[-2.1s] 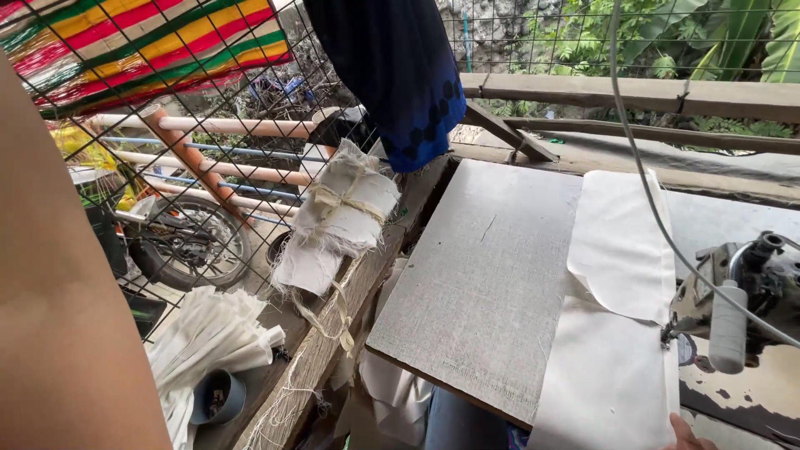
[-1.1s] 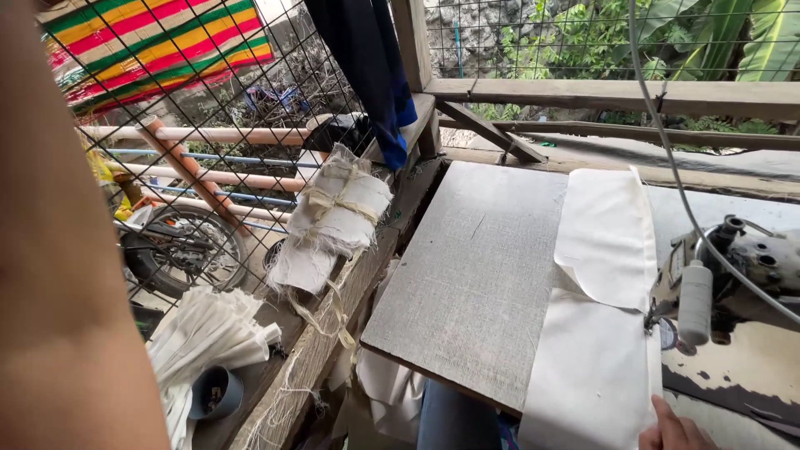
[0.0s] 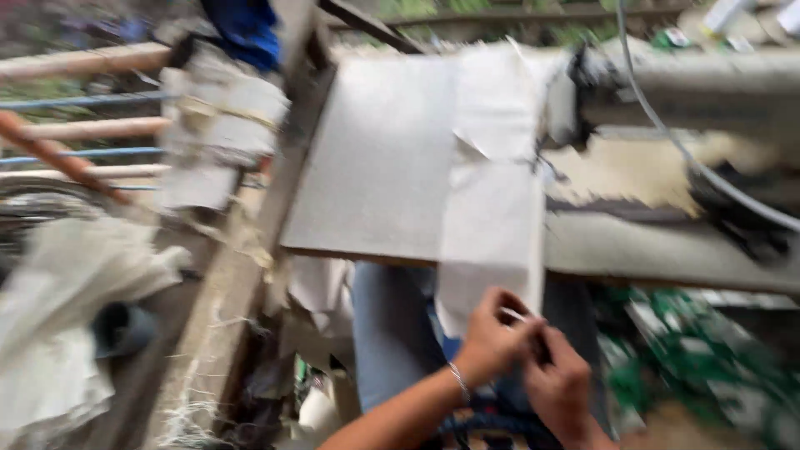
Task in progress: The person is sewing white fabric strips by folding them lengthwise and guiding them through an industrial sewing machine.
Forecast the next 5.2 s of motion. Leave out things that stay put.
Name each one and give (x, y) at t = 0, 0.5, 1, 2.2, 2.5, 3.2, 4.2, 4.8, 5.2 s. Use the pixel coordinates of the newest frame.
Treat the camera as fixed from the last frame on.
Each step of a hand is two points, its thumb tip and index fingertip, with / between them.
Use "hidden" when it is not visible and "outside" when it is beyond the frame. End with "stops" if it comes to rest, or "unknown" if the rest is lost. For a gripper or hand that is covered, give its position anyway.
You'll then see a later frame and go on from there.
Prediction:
white fabric strip: (491, 240) (495, 244) (495, 240) (490, 244) (492, 242) (492, 242) (502, 247) (503, 236) (506, 233)
left hand: (538, 320)/(522, 311) (544, 333)/(537, 327) (514, 298)/(512, 292) (516, 346)/(506, 345) (525, 355)/(507, 344) (523, 342)/(535, 363) (534, 249)/(539, 222) (524, 290)/(548, 262) (524, 292)/(547, 268)
right hand: (526, 342)/(532, 328) (540, 308)/(539, 304) (543, 324)/(544, 313) (534, 326)/(543, 321) (531, 334)/(533, 337) (523, 338)/(525, 347) (553, 341)/(536, 336) (558, 345)/(542, 336) (568, 340)/(549, 331)

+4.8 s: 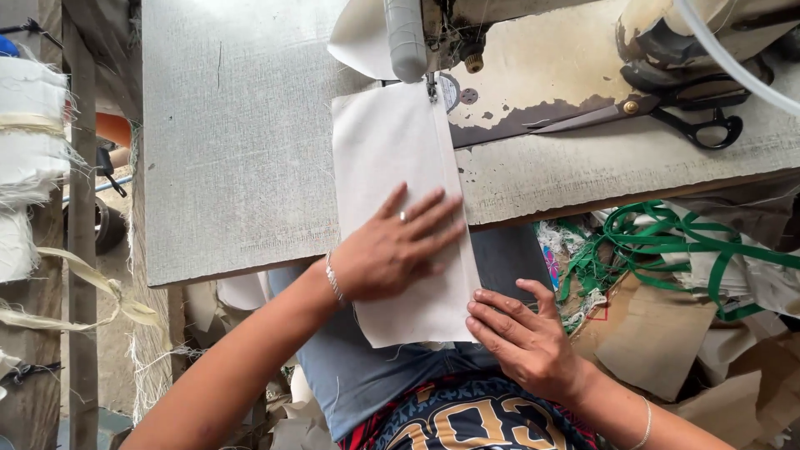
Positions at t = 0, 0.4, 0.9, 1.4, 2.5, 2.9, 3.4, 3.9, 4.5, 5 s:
white fabric strip: (400, 206) (401, 201) (392, 153) (382, 121) (382, 114) (369, 67) outside outside outside (353, 9)
left hand: (441, 262)/(463, 220) (441, 268)/(463, 231) (424, 211)/(451, 181) (436, 236)/(455, 213) (433, 265)/(458, 225) (424, 203)/(444, 172) (414, 132)/(431, 98) stops
right hand: (484, 334)/(466, 324) (492, 333)/(472, 319) (472, 262)/(458, 257) (454, 227)/(448, 224) (466, 236)/(455, 229) (443, 193)/(445, 170) (441, 147)/(451, 124) (431, 147)/(438, 104) (427, 148)/(431, 102) (426, 148)/(430, 106)

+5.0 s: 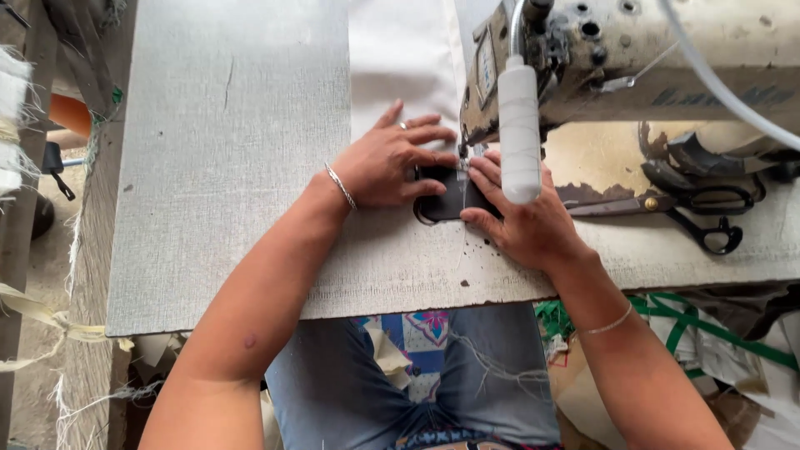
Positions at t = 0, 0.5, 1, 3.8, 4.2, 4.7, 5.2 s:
white fabric strip: (402, 60) (393, 44) (401, 67) stops
white fabric strip: hidden hidden hidden (449, 365) (478, 252) (394, 263) (339, 305)
left hand: (448, 195)/(466, 166) (439, 170)/(442, 124) (152, 230)/(135, 226) (415, 422)/(405, 366) (326, 263)/(328, 265) (247, 288)/(266, 277) (243, 392)/(245, 393)
right hand: (460, 217)/(467, 171) (468, 209)/(483, 165) (478, 200)/(488, 180) (584, 304)/(584, 292) (580, 246)/(582, 254) (462, 306)/(450, 302) (427, 342)/(418, 331)

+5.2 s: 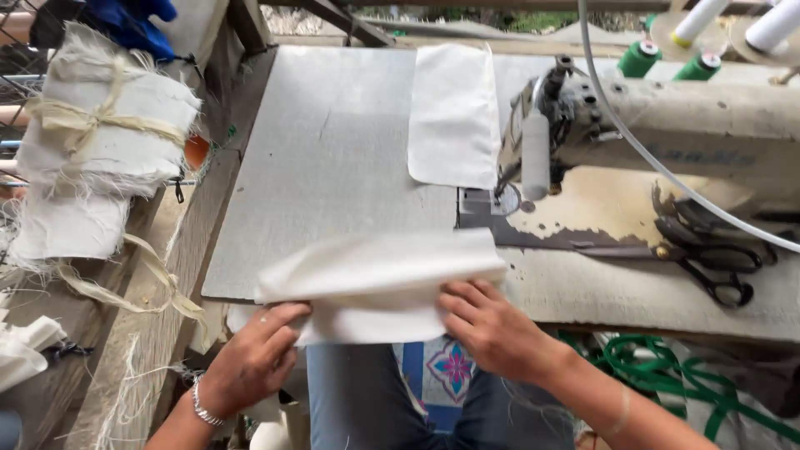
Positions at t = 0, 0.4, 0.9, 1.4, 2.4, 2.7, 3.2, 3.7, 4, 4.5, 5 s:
white fabric strip: (381, 281) (390, 231) (383, 222) (390, 228) (385, 252) (380, 267) (425, 270) (439, 277) (441, 271) (445, 264) (447, 292)
left hand: (292, 342)/(294, 343) (306, 274)/(301, 275) (427, 288)/(436, 270) (436, 286)/(443, 278) (429, 292)/(439, 290) (442, 296)/(449, 303) (483, 276)/(492, 248) (496, 263)/(498, 231) (497, 260)/(499, 228) (497, 252)/(495, 221) (498, 249)/(496, 220)
right hand: (450, 323)/(443, 314) (455, 277)/(457, 277) (455, 263)/(445, 256) (487, 289)/(484, 282) (495, 281)/(511, 288) (491, 263)/(525, 273) (495, 237)/(496, 226) (500, 225)/(498, 212) (499, 221)/(497, 209) (459, 341)/(497, 344) (489, 366)/(502, 357)

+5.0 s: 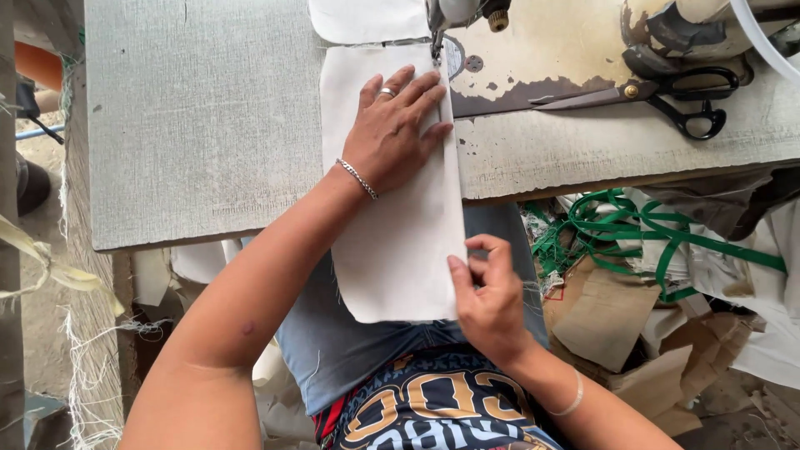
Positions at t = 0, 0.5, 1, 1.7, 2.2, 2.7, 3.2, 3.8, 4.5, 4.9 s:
white fabric strip: (395, 190) (401, 182) (402, 187) (410, 183) (397, 190) (397, 188) (408, 194) (402, 145) (388, 72) (391, 81)
left hand: (449, 126)/(443, 89) (427, 166)/(431, 149) (424, 164)/(426, 157) (491, 363)/(486, 356) (464, 299)/(460, 288) (461, 311)/(466, 331) (440, 219)/(466, 181) (423, 179)/(455, 150) (434, 197)/(463, 165) (419, 208)/(462, 195)
right hand: (453, 262)/(467, 250) (453, 273)/(476, 254) (464, 290)/(478, 279) (482, 294)/(485, 302) (461, 319)/(464, 320) (479, 312)/(457, 301) (494, 315)/(476, 305) (483, 254)/(464, 246) (467, 184)/(454, 174) (471, 206)/(460, 187)

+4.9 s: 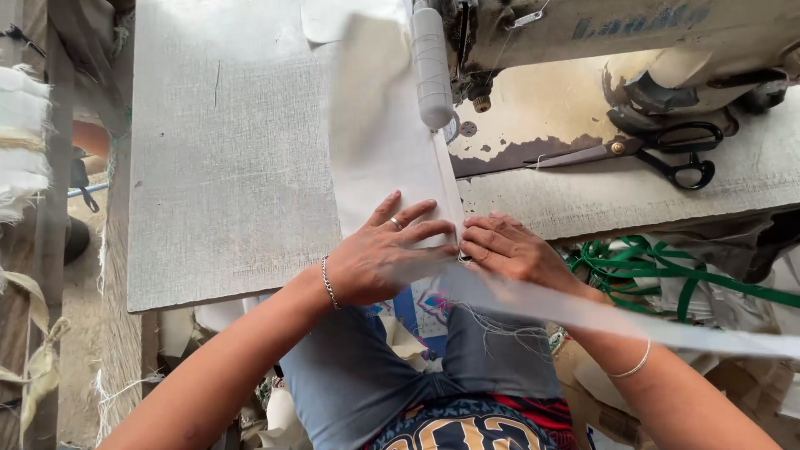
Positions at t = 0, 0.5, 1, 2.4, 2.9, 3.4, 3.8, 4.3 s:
white fabric strip: (390, 153) (398, 135) (367, 40) (357, 37) (366, 21) (363, 46) (363, 46) (375, 58)
left hand: (421, 262)/(460, 251) (428, 246)/(456, 222) (415, 161)/(433, 135) (408, 151)/(426, 118) (374, 106)/(371, 79) (310, 85)/(288, 60) (309, 87)/(288, 48) (331, 106)/(320, 68)
right hand: (468, 261)/(456, 244) (454, 240)/(450, 215) (442, 158)/(451, 145) (592, 354)/(541, 340) unknown

